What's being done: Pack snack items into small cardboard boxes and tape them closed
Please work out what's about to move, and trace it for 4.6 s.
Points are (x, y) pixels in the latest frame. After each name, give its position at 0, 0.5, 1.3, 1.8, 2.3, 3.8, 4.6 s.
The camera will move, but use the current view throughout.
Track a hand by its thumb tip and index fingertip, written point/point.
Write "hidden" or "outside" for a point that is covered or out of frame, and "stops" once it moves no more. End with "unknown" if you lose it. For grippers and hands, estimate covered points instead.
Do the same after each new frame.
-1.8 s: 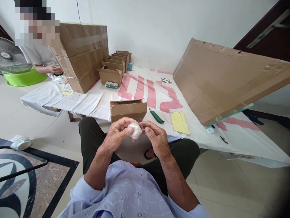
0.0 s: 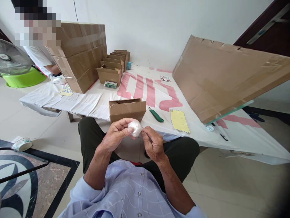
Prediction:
crumpled wad of clear tape: (135, 128) (134, 124) (138, 125) (139, 128) (139, 129) (143, 132) (143, 130)
left hand: (134, 128)/(137, 122) (132, 122)/(135, 120) (140, 127)/(138, 120) (140, 131)/(144, 125) (140, 130)/(143, 127) (143, 133)/(148, 129) (145, 134)/(144, 127)
right hand: (142, 132)/(137, 133) (139, 134)/(133, 134) (138, 132)/(135, 144) (140, 131)/(136, 143) (140, 131)/(138, 144) (139, 138)/(137, 137) (144, 133)/(142, 137)

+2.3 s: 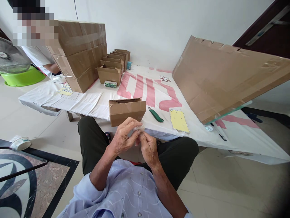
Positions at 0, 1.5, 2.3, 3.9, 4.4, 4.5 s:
crumpled wad of clear tape: (139, 129) (143, 131) (143, 130) (201, 123) stops
left hand: (140, 130)/(144, 127) (143, 132)/(148, 128) (145, 133)/(144, 126) (132, 122)/(134, 121) (115, 104)/(117, 106) (116, 106)/(118, 104)
right hand: (139, 130)/(138, 143) (139, 137)/(137, 137) (144, 132)/(142, 137) (206, 115)/(199, 115) (146, 107)/(145, 102) (140, 109)/(139, 101)

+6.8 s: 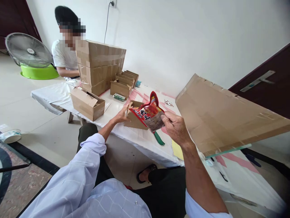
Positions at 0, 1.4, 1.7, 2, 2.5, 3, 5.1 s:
red snack packet: (149, 114) (126, 123) (118, 129) (114, 140) (120, 123) (124, 123) (119, 114)
right hand: (162, 115)/(169, 124) (135, 124)/(129, 122) (126, 128)/(121, 131) (120, 137)/(118, 139) (128, 124)/(124, 124) (131, 125)/(127, 124) (143, 124)/(148, 118)

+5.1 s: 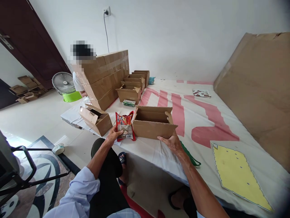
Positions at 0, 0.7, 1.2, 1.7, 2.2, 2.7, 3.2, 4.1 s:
small open cardboard box: (153, 124) (135, 110) (128, 108) (137, 110) (149, 113) (125, 108) (123, 103) (125, 99)
red snack packet: (125, 127) (121, 142) (116, 144) (118, 146) (121, 152) (122, 152) (129, 137) (124, 115)
left hand: (125, 131)/(123, 126) (120, 148)/(119, 140) (116, 151)/(114, 142) (117, 153)/(118, 143) (118, 160)/(121, 146) (119, 160)/(121, 147) (119, 143)/(124, 134) (120, 113)/(121, 108)
right hand: (158, 135)/(165, 125) (141, 123)/(148, 116) (133, 126)/(139, 118) unknown

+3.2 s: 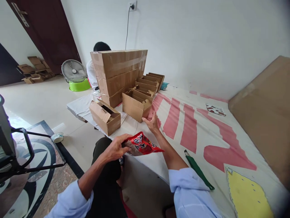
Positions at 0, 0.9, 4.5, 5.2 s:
small open cardboard box: (136, 105) (140, 98) stops
red snack packet: (142, 145) (134, 118) (136, 107) (136, 107)
left hand: (129, 149)/(135, 141) (130, 115)/(132, 109) (144, 190)/(145, 184) (143, 189)/(145, 183)
right hand: (142, 118)/(151, 109) (165, 149)/(163, 148) unknown

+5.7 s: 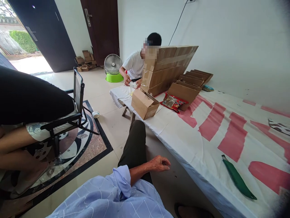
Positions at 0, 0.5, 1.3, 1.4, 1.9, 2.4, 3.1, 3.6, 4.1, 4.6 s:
small open cardboard box: (145, 104) (145, 104) (172, 132) (181, 140) (188, 146) (191, 148) (204, 155) (199, 152) (169, 136) (194, 149)
left hand: (169, 169)/(171, 166) (138, 104)/(136, 100) (163, 121)/(158, 117) (169, 128)/(164, 124) (174, 136)/(174, 125) (173, 143)/(182, 126) (180, 138)/(196, 134) (177, 152)/(188, 131) (151, 127)/(159, 121) (175, 142)/(187, 130)

